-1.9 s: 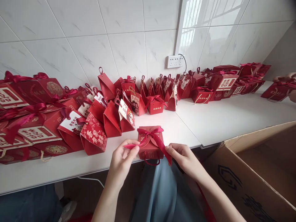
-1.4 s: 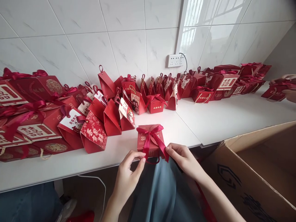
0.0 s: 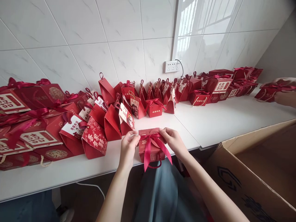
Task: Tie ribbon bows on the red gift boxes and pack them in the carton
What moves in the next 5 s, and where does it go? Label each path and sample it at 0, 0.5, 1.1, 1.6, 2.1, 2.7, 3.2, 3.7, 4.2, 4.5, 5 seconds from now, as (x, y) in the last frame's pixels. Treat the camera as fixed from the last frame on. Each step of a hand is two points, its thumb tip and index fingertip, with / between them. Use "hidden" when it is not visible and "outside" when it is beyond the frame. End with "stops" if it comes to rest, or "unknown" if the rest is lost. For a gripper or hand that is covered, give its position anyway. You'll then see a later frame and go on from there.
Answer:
red gift box with gold characters, ribbon bow and cord handle: (151, 145) (151, 145) (150, 144) (153, 143) (153, 141) (161, 150) (167, 150) (166, 154) (198, 146) (228, 155) (272, 166)
left hand: (141, 136)/(137, 135) (139, 136)/(133, 139) (140, 133)/(139, 134) (142, 131)/(139, 130) (143, 136)/(140, 140) (166, 165)/(171, 169) (175, 172)/(182, 176) (142, 142)/(139, 154) (189, 152)/(194, 153) (253, 186)/(268, 197) (290, 199)/outside
right hand: (159, 127)/(164, 138) (160, 130)/(161, 138) (150, 151)/(148, 135) (164, 150)/(161, 139) (159, 154)/(160, 123) (173, 159)/(181, 133) (176, 159)/(191, 135) (180, 159)/(189, 136) (199, 158)/(227, 134) (234, 169)/(288, 151) (276, 181)/outside

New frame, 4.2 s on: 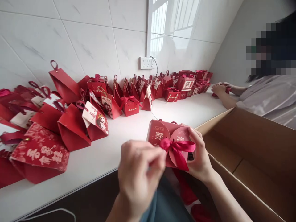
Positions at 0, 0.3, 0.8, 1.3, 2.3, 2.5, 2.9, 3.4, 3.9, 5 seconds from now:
red gift box with gold characters, ribbon bow and cord handle: (169, 144) (194, 147) (223, 148) (239, 147) (256, 161) (250, 159) (265, 157) (260, 165) (273, 160) (287, 163)
left hand: (161, 153)/(164, 153) (211, 174)/(222, 181) (234, 176)/(255, 184) unknown
right hand: (172, 154)/(191, 129) (198, 159)/(231, 138) (225, 161)/(273, 141) (239, 163)/(290, 139) (272, 161)/(246, 157) (268, 160)/(243, 157) (289, 161)/(262, 158) (265, 178)/(282, 164) (277, 161)/(254, 157) outside/(262, 157)

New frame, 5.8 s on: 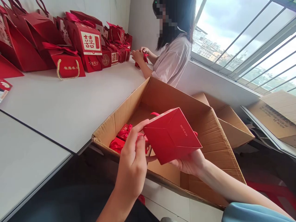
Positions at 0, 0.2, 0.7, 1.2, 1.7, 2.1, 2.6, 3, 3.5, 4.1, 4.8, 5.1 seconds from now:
red gift box with gold characters, ribbon bow and cord handle: (172, 136) (175, 134) (176, 137) (168, 134) (168, 136) (169, 137) (163, 142) (159, 154) (152, 164) (153, 165) (152, 164) (152, 163)
left hand: (145, 134)/(149, 120) (159, 143)/(149, 119) (153, 140)/(150, 125) (124, 158)/(131, 152) (123, 165)/(132, 159) (123, 164)/(133, 156) (129, 161)/(135, 151) (132, 165)/(134, 151) (135, 160)/(137, 146) stops
right hand: (188, 129)/(166, 135) (185, 127)/(164, 134) (181, 128)/(160, 137) (181, 126)/(162, 133) (182, 126)/(162, 136) (184, 127)/(162, 135) (165, 151)/(169, 131) (161, 167)/(164, 144) (158, 173)/(155, 153) (159, 148)/(158, 151) (153, 167)/(153, 151) (156, 175)/(152, 153)

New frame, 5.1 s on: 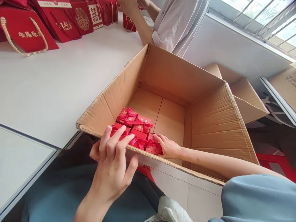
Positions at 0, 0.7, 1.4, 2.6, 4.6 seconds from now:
red gift box with gold characters, ribbon bow and cord handle: (154, 145) (165, 132) (170, 134) (169, 127) hidden
left hand: (133, 153)/(133, 135) (174, 152)/(177, 151) (185, 171)/(188, 166) (137, 132)/(136, 131) (110, 178)/(115, 163)
right hand: (159, 155)/(154, 135) (172, 153)/(184, 117) (178, 155)/(195, 122) (175, 142)/(184, 111) (137, 160)/(134, 139)

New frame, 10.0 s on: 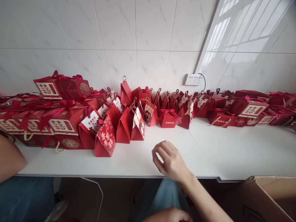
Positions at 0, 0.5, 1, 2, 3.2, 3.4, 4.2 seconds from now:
small red gift box with ribbon bow and a line of gold text: (168, 119) (168, 119) (168, 119) (168, 119) (168, 115) (164, 112) (156, 119)
right hand: (155, 155)/(152, 159) (152, 123)/(149, 114) (149, 129)/(146, 119) (160, 124)/(162, 132) (168, 117)/(175, 111) (176, 109)/(167, 111) (160, 132)/(164, 120)

